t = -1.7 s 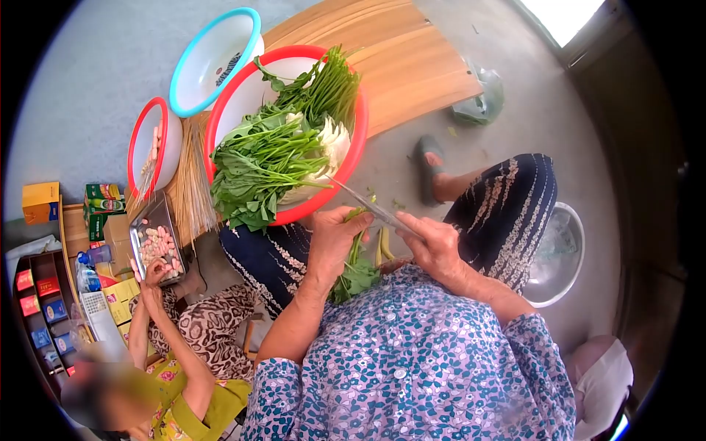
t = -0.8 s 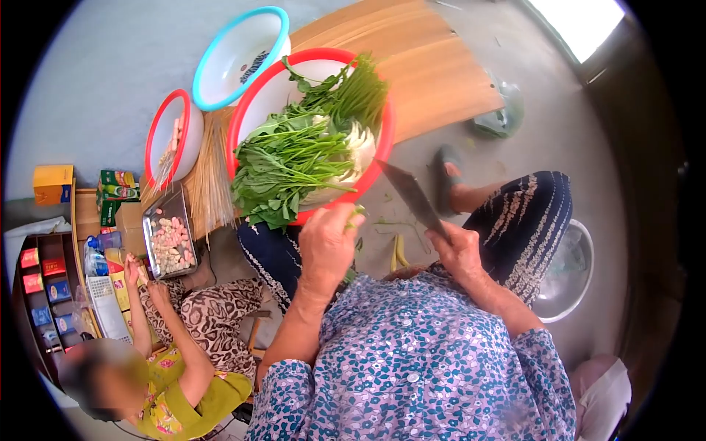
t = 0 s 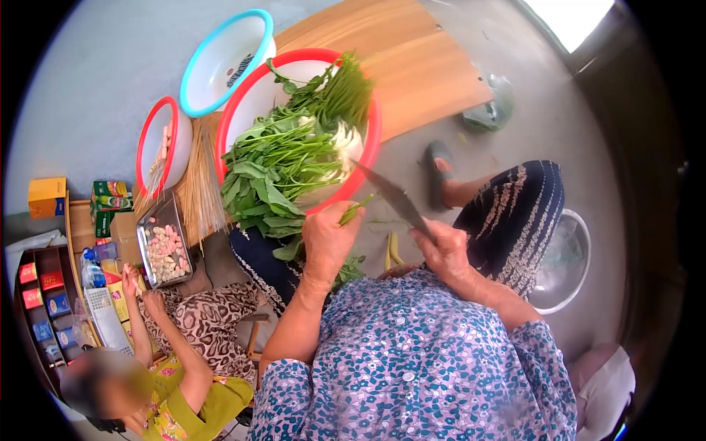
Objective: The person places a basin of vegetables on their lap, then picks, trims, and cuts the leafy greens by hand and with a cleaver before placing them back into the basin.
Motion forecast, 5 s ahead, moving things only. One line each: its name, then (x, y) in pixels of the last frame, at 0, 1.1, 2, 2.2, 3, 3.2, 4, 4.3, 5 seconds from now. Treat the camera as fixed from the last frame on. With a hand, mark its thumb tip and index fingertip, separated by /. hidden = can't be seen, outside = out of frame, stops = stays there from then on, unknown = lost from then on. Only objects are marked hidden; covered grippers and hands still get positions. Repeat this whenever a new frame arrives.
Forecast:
cleaver with wooden handle: (395, 200) (409, 194) (420, 181) (437, 172) (430, 173) (429, 172) (426, 175) (412, 184) (399, 189)
bunch of leafy greens: (346, 256) (367, 248) (378, 266) (367, 267) (237, 174) (247, 170) (258, 192) (288, 200) (299, 201)
left hand: (357, 210)/(354, 205) (376, 215)/(369, 205) (403, 238)/(401, 206) (379, 239)/(385, 234) (286, 142)/(284, 141) (313, 154)/(310, 141) (336, 188)/(331, 181) (375, 194)/(371, 189) (389, 192)/(384, 190)
right hand: (413, 236)/(414, 216) (417, 234)/(417, 218) (416, 227)/(414, 224) (428, 215)/(428, 219) (426, 217)/(425, 223) (424, 216)/(424, 222) (423, 218)/(422, 215) (419, 228)/(418, 213) (416, 229)/(417, 216)

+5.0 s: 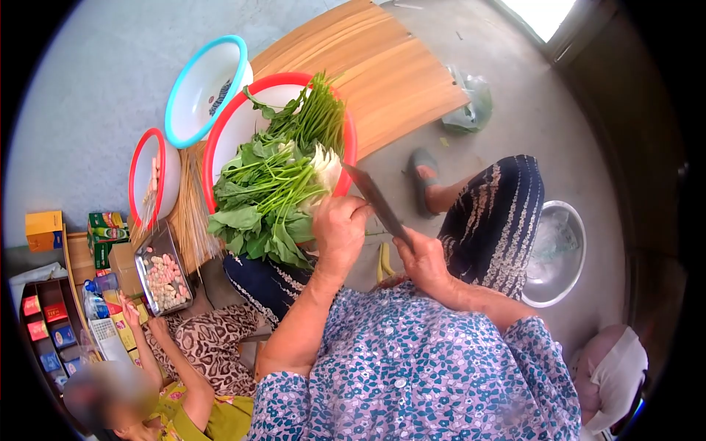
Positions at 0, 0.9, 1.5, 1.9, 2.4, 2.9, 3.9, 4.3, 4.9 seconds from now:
cleaver with wooden handle: (377, 204) (403, 188) (407, 184) (404, 183) (396, 189) (408, 182) (405, 180) (404, 179) (397, 181)
bunch of leafy greens: (282, 225) (232, 213) (234, 189) (269, 187) (279, 191) (230, 194) (261, 194) stops
bunch of leafy greens: hidden hidden hidden hidden hidden hidden hidden (260, 106) (196, 138)
left hand: (366, 208)/(361, 207) (290, 182)/(281, 174) (297, 146)/(294, 137) (352, 176)/(351, 165) (362, 178)/(358, 172) (293, 165)/(293, 157) (252, 150)/(255, 145) (296, 102)/(295, 94) (237, 94)/(237, 89)
right hand: (397, 241)/(397, 228) (408, 232)/(407, 226) (407, 228)/(407, 223) (408, 228)/(407, 221) (408, 228)/(409, 215) (413, 227)/(413, 219) (407, 221)/(407, 222) (404, 219)/(404, 222) (399, 221)/(399, 226)

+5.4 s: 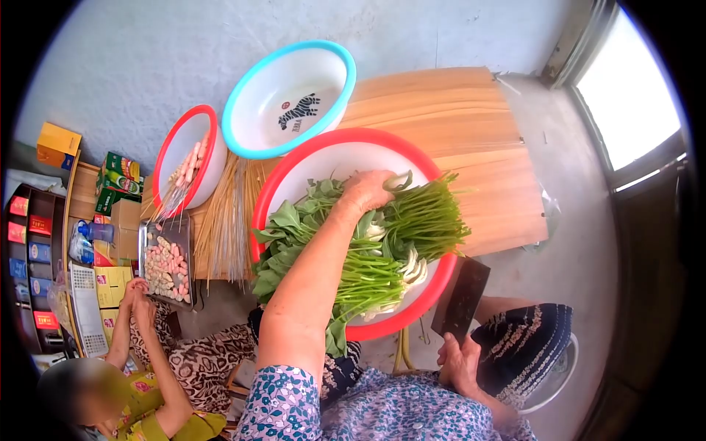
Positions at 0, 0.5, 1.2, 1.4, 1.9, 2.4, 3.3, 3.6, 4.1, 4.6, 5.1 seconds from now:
cleaver with wooden handle: (460, 300) (458, 299) (461, 296) (463, 296) (467, 301) (468, 305) (453, 335) (434, 338) (468, 307) (464, 308) (460, 307)
bunch of leafy greens: (331, 193) (325, 189) (329, 166) (316, 162) (272, 269) (301, 284) (387, 378) (404, 380) (399, 347) (320, 290) (314, 278)
left hand: (395, 194)/(396, 184) (384, 180)/(379, 170) (347, 149)/(345, 139) (329, 136)/(325, 117) (364, 274)/(364, 261) (383, 284)/(377, 263) (429, 333)/(430, 339) (436, 335)/(435, 345) (427, 336)/(424, 327) (372, 264)/(382, 253) (380, 257)/(378, 244)
right hand: (448, 334)/(444, 337) (446, 333)/(443, 336) (449, 333)/(445, 339) (450, 334)/(447, 341) (455, 337)/(451, 341) (456, 342)/(452, 340) (454, 357)/(462, 345) (448, 360)/(455, 346) (459, 343)/(464, 331) (457, 343)/(460, 332) (455, 343)/(457, 333)

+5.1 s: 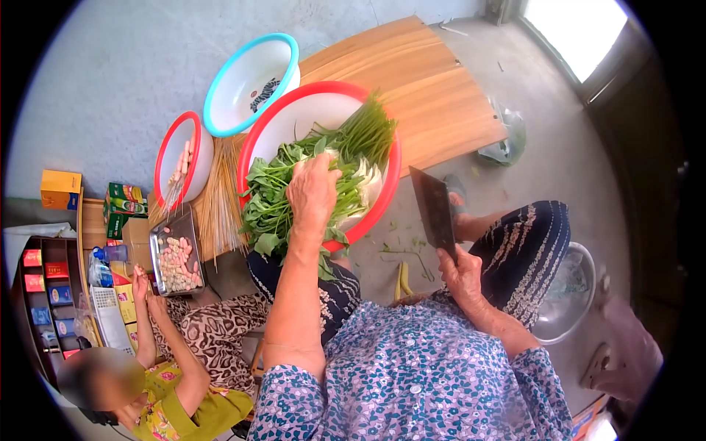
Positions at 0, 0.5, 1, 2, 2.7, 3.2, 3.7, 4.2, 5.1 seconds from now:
cleaver with wooden handle: (435, 213) (429, 215) (411, 229) (443, 212) (425, 218) (400, 225) (408, 232) (414, 226) (407, 225)
bunch of leafy greens: (281, 202) (284, 220) (324, 260) (356, 280) (325, 264) (340, 260) (348, 261) (350, 267) (324, 272)
left hand: (336, 172)/(332, 161) (346, 198)/(340, 187) (389, 227)/(385, 222) (373, 223)/(368, 217) (342, 207)/(339, 199) (377, 227)/(372, 219) (385, 236)/(381, 224) (386, 242)/(385, 230) (300, 238)/(298, 227)
right hand: (440, 253)/(441, 243) (434, 253)/(434, 247) (425, 262)/(428, 243) (441, 253)/(441, 242) (432, 257)/(432, 246) (417, 264)/(420, 246) (422, 269)/(425, 253) (425, 266)/(426, 252) (425, 259)/(427, 246)

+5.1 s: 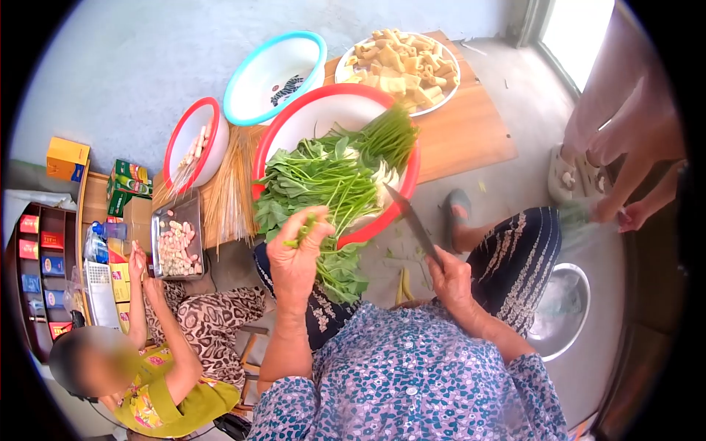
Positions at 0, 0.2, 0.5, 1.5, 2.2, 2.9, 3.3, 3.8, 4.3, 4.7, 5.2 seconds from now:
cleaver with wooden handle: (415, 225) (422, 216) (422, 219) (383, 223) (421, 218) (475, 186) (445, 158) (441, 144) (439, 138) (444, 148) (446, 150)
bunch of leafy greens: (333, 262) (297, 245) (295, 236) (180, 194) (299, 199) (313, 201) stops
left hand: (324, 222)/(322, 213) (260, 199)/(270, 194) (297, 179)/(298, 170) (158, 153)/(153, 132) (378, 204)/(370, 187) (404, 250)/(403, 246) (394, 247)/(393, 243) (366, 247)/(370, 245) (333, 249)/(332, 242) (332, 250)/(333, 240) (349, 240)/(349, 234)
right hand: (429, 257)/(432, 246) (425, 258)/(427, 252) (427, 258)/(427, 254) (389, 252)/(389, 260) (421, 250)/(418, 258) (466, 214)/(469, 206) (461, 187)/(454, 168) (457, 169)/(442, 150) (431, 160)/(435, 154) (461, 147)/(463, 146) (483, 137)/(485, 137)

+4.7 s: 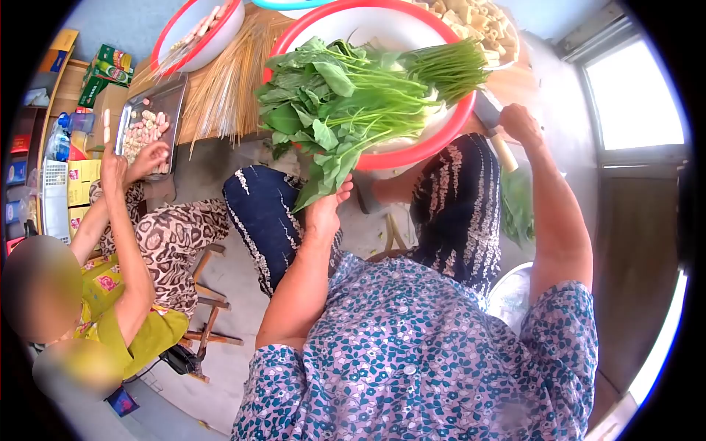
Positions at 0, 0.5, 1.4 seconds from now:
left hand: (338, 176)/(339, 166) (362, 171)/(362, 164) (397, 185)/(400, 181)
right hand: (502, 119)/(503, 119) (533, 122)/(533, 123) (544, 168)/(543, 163)

